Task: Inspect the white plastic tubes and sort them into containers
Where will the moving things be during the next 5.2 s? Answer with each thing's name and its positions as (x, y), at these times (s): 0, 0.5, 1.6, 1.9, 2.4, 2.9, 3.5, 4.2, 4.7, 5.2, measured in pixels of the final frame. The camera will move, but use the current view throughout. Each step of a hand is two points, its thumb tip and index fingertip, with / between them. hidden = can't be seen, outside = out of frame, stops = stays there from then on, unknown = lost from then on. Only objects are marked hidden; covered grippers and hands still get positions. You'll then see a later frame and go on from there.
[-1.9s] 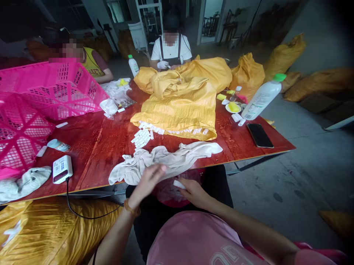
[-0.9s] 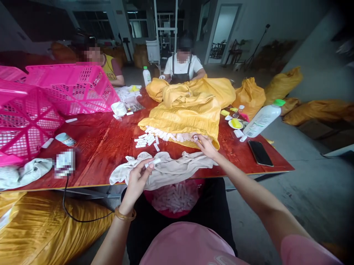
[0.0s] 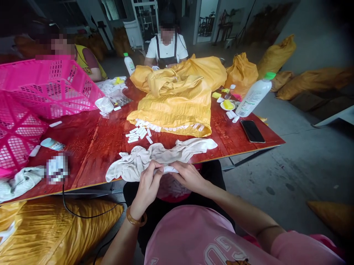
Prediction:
white plastic tube: (170, 169) (166, 170) (171, 172) (169, 173) (173, 179) (177, 177) hidden hidden hidden hidden
white plastic tube: hidden hidden hidden hidden hidden hidden (189, 135) (174, 170) (170, 170) (172, 173)
left hand: (163, 168)/(165, 169) (162, 168)/(164, 170) (165, 168)/(164, 178) (168, 176)/(169, 175) (167, 179)/(169, 178) (147, 141)/(152, 137) (148, 155)/(147, 150) (168, 169)/(169, 163) (164, 169)/(165, 180) (169, 169)/(169, 182)
right hand: (171, 173)/(169, 170) (170, 172)/(168, 173) (173, 177)/(169, 176) (172, 177)/(169, 179) (173, 172)/(170, 178) (186, 169)/(183, 166) (191, 137)/(192, 134) (173, 174)/(170, 171) (176, 172)/(170, 167) (176, 175)/(173, 172)

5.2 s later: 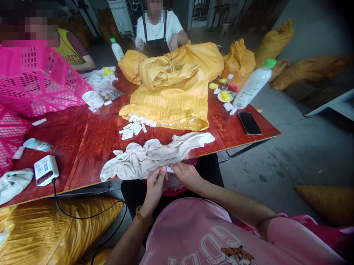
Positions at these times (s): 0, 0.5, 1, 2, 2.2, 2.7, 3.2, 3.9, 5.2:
white plastic tube: (169, 169) (172, 177) hidden hidden hidden hidden hidden hidden hidden
white plastic tube insert: hidden hidden (126, 137) (148, 157) (157, 160) hidden hidden hidden hidden
white plastic tube: hidden hidden hidden (174, 148) (170, 161) (167, 164) (165, 163) (172, 175) hidden
left hand: (165, 167)/(167, 180) (167, 157)/(174, 151) (125, 137)/(124, 135) (150, 156)/(149, 154) (158, 159)/(160, 157) (157, 163)/(157, 160) (159, 162)/(160, 171) (154, 158)/(155, 162) (165, 156)/(166, 153)
right hand: (173, 172)/(170, 168) (169, 180)/(165, 180) (184, 171)/(180, 170) (174, 149)/(169, 149) (168, 169)/(168, 168) (166, 172)/(167, 174) (170, 165)/(166, 160) (174, 179)/(171, 176) (174, 150)/(171, 149)

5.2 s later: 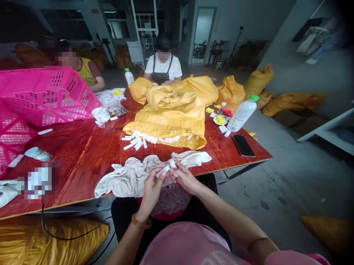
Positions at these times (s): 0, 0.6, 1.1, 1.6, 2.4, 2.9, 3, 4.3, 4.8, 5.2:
white plastic tube insert: (164, 170) (160, 182) (169, 178) (169, 189) (167, 183) hidden hidden hidden hidden hidden
white plastic tube: (173, 164) (169, 178) (164, 167) (162, 174) (175, 184) (168, 189) (169, 189) (172, 202) (167, 197) (172, 187)
left hand: (165, 173)/(165, 170) (155, 181)/(157, 183) (163, 172)/(162, 164) (167, 181)/(164, 180) (164, 195)/(169, 184) (161, 186)/(160, 177) (160, 187)/(158, 182) (167, 203)/(167, 204) (163, 202)/(165, 203) (170, 202)/(175, 193)
right hand: (173, 167)/(170, 166) (165, 183)/(163, 183) (161, 174)/(161, 171) (162, 179)/(161, 172) (171, 189)/(169, 189) (167, 195)/(163, 192) (167, 198)/(164, 195) (169, 199)/(173, 203) (168, 198)/(164, 203) (175, 196)/(171, 194)

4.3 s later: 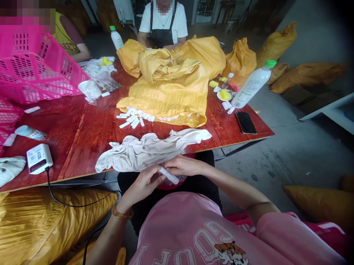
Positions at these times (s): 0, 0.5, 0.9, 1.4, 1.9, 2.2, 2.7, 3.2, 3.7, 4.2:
white plastic tube: (169, 175) (164, 171) (169, 163) hidden hidden hidden hidden hidden hidden hidden
white plastic tube insert: hidden hidden hidden hidden hidden (142, 121) (139, 141) (158, 155) hidden hidden
white plastic tube: hidden hidden hidden hidden hidden hidden (180, 117) (171, 153) (166, 159) (168, 166)
left hand: (164, 176)/(165, 177) (161, 175)/(162, 176) (168, 176)/(172, 167) (157, 159)/(164, 152) (139, 119)/(138, 120) (144, 123)/(142, 124) (140, 139)/(139, 138) (156, 161)/(159, 154) (155, 159)/(155, 156) (159, 164)/(160, 171)
right hand: (166, 172)/(170, 176) (165, 172)/(162, 177) (173, 170)/(168, 168) (165, 178)/(160, 176) unknown

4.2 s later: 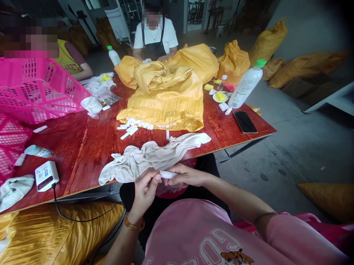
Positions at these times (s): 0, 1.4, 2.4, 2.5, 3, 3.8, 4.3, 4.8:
white plastic tube insert: hidden hidden (137, 154) (139, 155) (145, 163) hidden hidden hidden
white plastic tube: hidden hidden hidden (174, 121) (163, 164) (161, 169) (162, 169) (166, 178)
left hand: (159, 174)/(161, 180) (141, 146)/(143, 144) (136, 154)/(137, 152) (137, 156)/(138, 153) (142, 161)/(145, 158) (149, 165)/(152, 164) (157, 169)/(158, 181) (164, 181)/(163, 182)
right hand: (167, 181)/(166, 183) (177, 173)/(172, 168) unknown

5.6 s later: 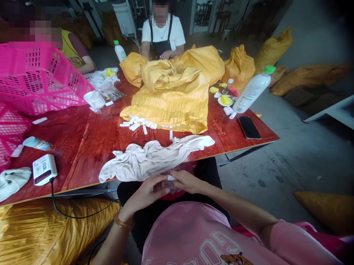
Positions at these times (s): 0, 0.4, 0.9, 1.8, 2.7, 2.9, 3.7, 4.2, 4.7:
white plastic tube insert: hidden hidden (143, 134) (160, 166) hidden hidden hidden hidden hidden
white plastic tube: hidden hidden hidden (173, 164) (168, 168) (170, 172) (165, 174) (172, 182) (176, 175)
left hand: (167, 186)/(169, 181) (140, 133)/(138, 134) (146, 134)/(143, 136) (162, 169)/(163, 162) (161, 169)/(161, 160) (161, 170)/(162, 172) (163, 178)/(164, 177) (164, 182)/(166, 183) (162, 138)/(161, 139)
right hand: (172, 183)/(170, 181) (178, 141)/(175, 143) (181, 120)/(177, 118) (173, 169)/(169, 167) (168, 174)/(167, 174) (169, 178)/(165, 177) (169, 179)/(163, 178) (168, 176)/(167, 181) (179, 174)/(176, 169)

